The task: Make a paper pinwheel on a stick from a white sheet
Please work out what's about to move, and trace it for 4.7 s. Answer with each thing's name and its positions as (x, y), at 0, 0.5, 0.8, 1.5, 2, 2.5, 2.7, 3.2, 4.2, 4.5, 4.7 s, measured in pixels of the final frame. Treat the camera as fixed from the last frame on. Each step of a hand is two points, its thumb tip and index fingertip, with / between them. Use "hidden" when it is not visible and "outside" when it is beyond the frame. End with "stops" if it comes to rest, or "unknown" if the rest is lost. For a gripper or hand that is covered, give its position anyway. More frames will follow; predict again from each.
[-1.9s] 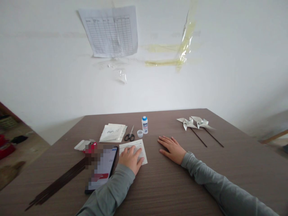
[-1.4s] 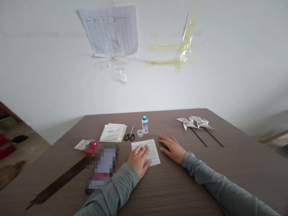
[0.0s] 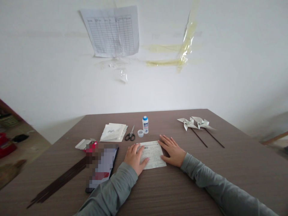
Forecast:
square white printed paper sheet: (151, 155) (151, 154) (150, 155) (151, 154) (152, 155) (152, 154) (152, 154) (152, 154) (151, 148) stops
left hand: (143, 158)/(144, 147) (144, 158)/(149, 147) (145, 160)/(144, 145) (143, 160)/(140, 145) (140, 156)/(147, 147) (144, 163)/(147, 148) (147, 167)/(146, 148) (145, 163)/(146, 150) (140, 152)/(140, 157) (139, 152)/(142, 150) (139, 152)/(145, 144)
right hand: (161, 158)/(154, 142) (157, 161)/(147, 148) (157, 161)/(150, 144) (158, 155)/(154, 143) (162, 150)/(163, 151) (164, 155)/(154, 153) (162, 161)/(154, 153) (161, 163)/(155, 152) (161, 148)/(161, 151) (161, 147)/(157, 143) (161, 147)/(157, 146)

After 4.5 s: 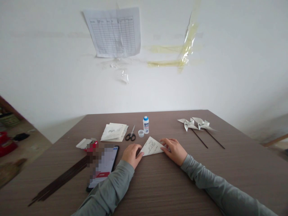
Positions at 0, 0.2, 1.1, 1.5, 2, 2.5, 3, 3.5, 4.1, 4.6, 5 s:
left hand: (140, 152)/(142, 150) (139, 152)/(146, 144) (145, 151)/(148, 148) (143, 151)/(147, 147) (141, 150)/(145, 149) (140, 150)/(145, 149) (140, 151)/(145, 149) (141, 150)/(145, 150) (142, 151)/(145, 150) (141, 151)/(145, 150) (141, 152)/(147, 147)
right hand: (161, 147)/(157, 143) (161, 147)/(157, 146) (161, 147)/(158, 148) (161, 148)/(158, 149) (160, 148)/(158, 148) (160, 148)/(157, 148) (160, 148)/(157, 147) (159, 148)/(157, 148) (158, 150)/(152, 148) stops

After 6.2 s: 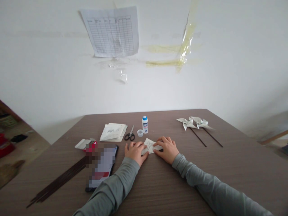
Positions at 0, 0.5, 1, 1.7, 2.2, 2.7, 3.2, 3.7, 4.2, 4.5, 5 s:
left hand: (144, 152)/(146, 147) (144, 152)/(147, 148) (145, 152)/(147, 148) (147, 152)/(146, 147) (140, 153)/(141, 146) (136, 154)/(139, 149) (131, 157)/(135, 148) (139, 151)/(143, 143) (145, 156)/(147, 149) stops
right hand: (154, 150)/(152, 146) (166, 148)/(160, 142) (165, 146)/(157, 146) (154, 151)/(154, 146) (156, 151)/(155, 145) (156, 150)/(155, 145) (157, 150)/(155, 145) (157, 150)/(153, 145) (153, 153)/(153, 145) (156, 152)/(155, 143) (164, 146)/(160, 141)

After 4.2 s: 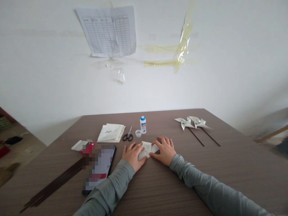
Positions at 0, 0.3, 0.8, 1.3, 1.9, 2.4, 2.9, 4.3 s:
left hand: (143, 157)/(144, 150) (142, 157)/(144, 149) (142, 157)/(145, 150) (141, 157)/(144, 149) (145, 153)/(146, 149) (140, 153)/(144, 142) (128, 153)/(132, 142) (142, 153)/(142, 145)
right hand: (150, 154)/(150, 146) (153, 153)/(152, 144) (162, 147)/(158, 141) (165, 143)/(158, 140) (153, 152)/(150, 149) (153, 152)/(150, 148) (152, 152)/(150, 148) (152, 152)/(150, 146)

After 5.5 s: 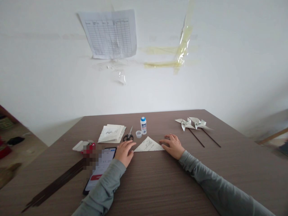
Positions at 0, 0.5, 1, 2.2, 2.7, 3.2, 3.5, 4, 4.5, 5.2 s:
square white printed paper sheet: (148, 145) (149, 145) (149, 146) (151, 148) (152, 154) (152, 152) (152, 152) (150, 154) (150, 154) (149, 148)
left hand: (130, 150)/(136, 144) (135, 150)/(138, 148) (137, 151)/(139, 150) unknown
right hand: (162, 147)/(157, 142) (161, 147)/(157, 143) (162, 147)/(157, 145) (159, 147)/(163, 151) (161, 151)/(158, 150) (159, 151)/(157, 149) (160, 149)/(155, 147) (158, 156)/(153, 154) (157, 165)/(152, 155) (157, 155)/(157, 156)

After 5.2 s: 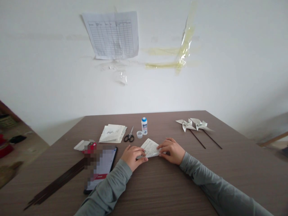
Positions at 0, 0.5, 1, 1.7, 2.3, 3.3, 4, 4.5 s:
left hand: (145, 157)/(145, 157) (140, 152)/(145, 146) (141, 154)/(144, 153) (141, 151)/(144, 151) (142, 150)/(144, 151) (145, 150)/(150, 147) (148, 149)/(150, 146) (148, 149)/(149, 146)
right hand: (158, 155)/(158, 157) (159, 148)/(155, 144) (159, 150)/(156, 151) (159, 149)/(157, 151) (159, 150)/(155, 149) stops

